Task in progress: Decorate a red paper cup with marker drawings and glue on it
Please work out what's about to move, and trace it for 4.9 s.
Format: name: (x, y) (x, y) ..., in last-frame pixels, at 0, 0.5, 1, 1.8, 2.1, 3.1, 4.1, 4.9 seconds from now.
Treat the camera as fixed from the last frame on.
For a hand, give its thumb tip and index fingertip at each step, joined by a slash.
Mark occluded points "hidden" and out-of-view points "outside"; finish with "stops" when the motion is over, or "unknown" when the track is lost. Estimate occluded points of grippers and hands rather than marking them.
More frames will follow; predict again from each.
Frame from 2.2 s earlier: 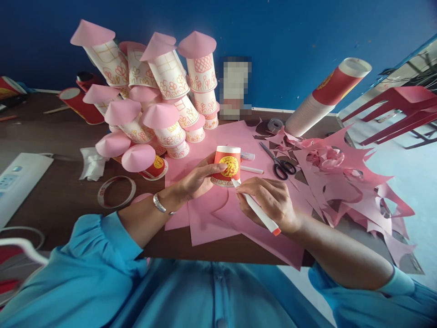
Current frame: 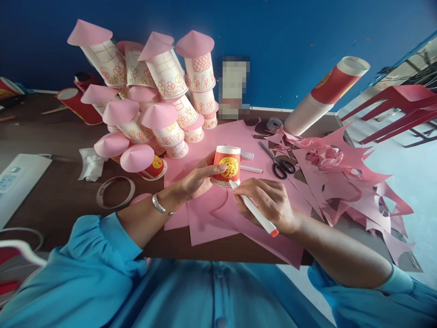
left hand: (228, 165)/(238, 156) (226, 165)/(236, 156) (222, 161)/(233, 153) (228, 160)/(245, 153) (228, 162)/(243, 157) (233, 167)/(250, 157) (231, 165)/(245, 153) (233, 168)/(243, 150)

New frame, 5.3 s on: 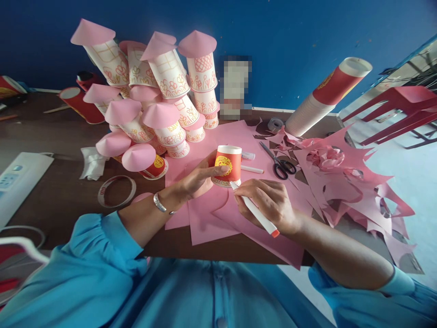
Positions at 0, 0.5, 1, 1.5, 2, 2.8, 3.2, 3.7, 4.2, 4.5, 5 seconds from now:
left hand: (235, 169)/(247, 151) (230, 162)/(246, 157) (228, 160)/(245, 157) unknown

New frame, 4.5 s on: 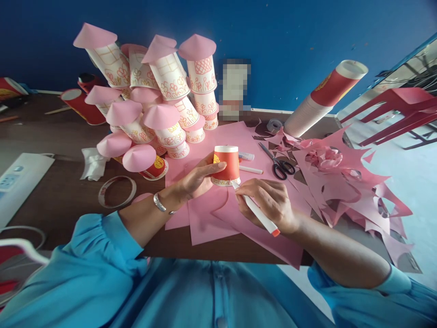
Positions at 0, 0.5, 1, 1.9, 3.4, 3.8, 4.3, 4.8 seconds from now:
left hand: (228, 162)/(243, 159) (230, 163)/(243, 154) (231, 164)/(245, 157) (223, 154)/(239, 156) (225, 159)/(242, 157) stops

